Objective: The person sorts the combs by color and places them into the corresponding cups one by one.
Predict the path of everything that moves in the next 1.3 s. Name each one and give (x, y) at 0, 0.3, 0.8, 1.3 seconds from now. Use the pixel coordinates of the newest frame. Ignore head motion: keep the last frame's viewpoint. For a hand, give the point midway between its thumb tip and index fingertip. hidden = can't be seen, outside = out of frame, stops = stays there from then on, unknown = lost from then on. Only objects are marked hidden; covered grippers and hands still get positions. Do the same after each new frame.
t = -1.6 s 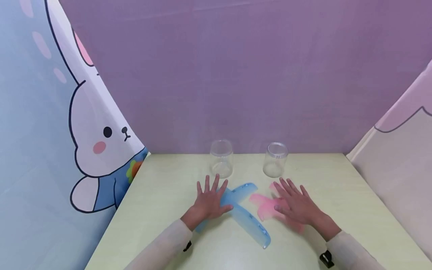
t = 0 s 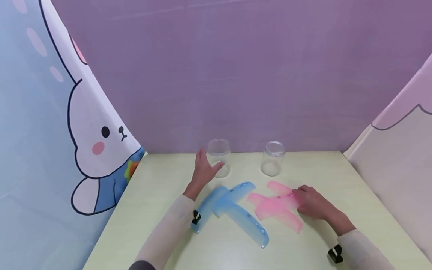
left hand: (212, 155) (214, 150) (217, 148) (217, 148)

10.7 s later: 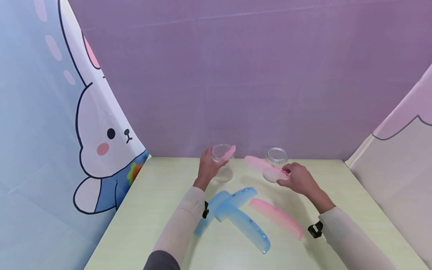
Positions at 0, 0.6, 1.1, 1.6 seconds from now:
pink comb: (269, 168) (260, 158) (254, 155) (252, 152)
right hand: (280, 177) (272, 168) (266, 162) (266, 154)

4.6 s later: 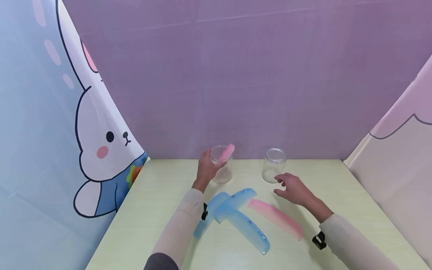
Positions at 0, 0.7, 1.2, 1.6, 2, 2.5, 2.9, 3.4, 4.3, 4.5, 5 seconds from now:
pink comb: (277, 217) (277, 217) (277, 217) (278, 215) (278, 215) (278, 216) (277, 210) (273, 199) (266, 176) (266, 170) (260, 156)
right hand: (274, 186) (281, 204) (285, 215) (290, 225) (290, 228) (292, 227) (291, 221) (288, 208) (281, 184) (281, 178) (275, 167)

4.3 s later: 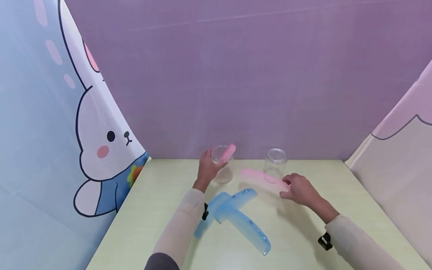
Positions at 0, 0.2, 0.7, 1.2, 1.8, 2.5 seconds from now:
pink comb: (267, 180) (267, 174) (261, 159) (255, 155) (250, 149) (230, 152)
right hand: (282, 189) (281, 182) (276, 171) (270, 164) (265, 150) (244, 140)

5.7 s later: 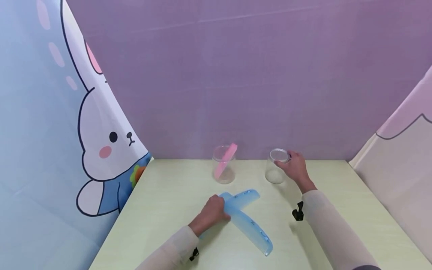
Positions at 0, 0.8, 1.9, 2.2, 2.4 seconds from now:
blue comb: (238, 202) (240, 188) (250, 173) (255, 170) (258, 168)
left hand: (224, 215) (228, 199) (239, 182) (244, 180) (245, 179)

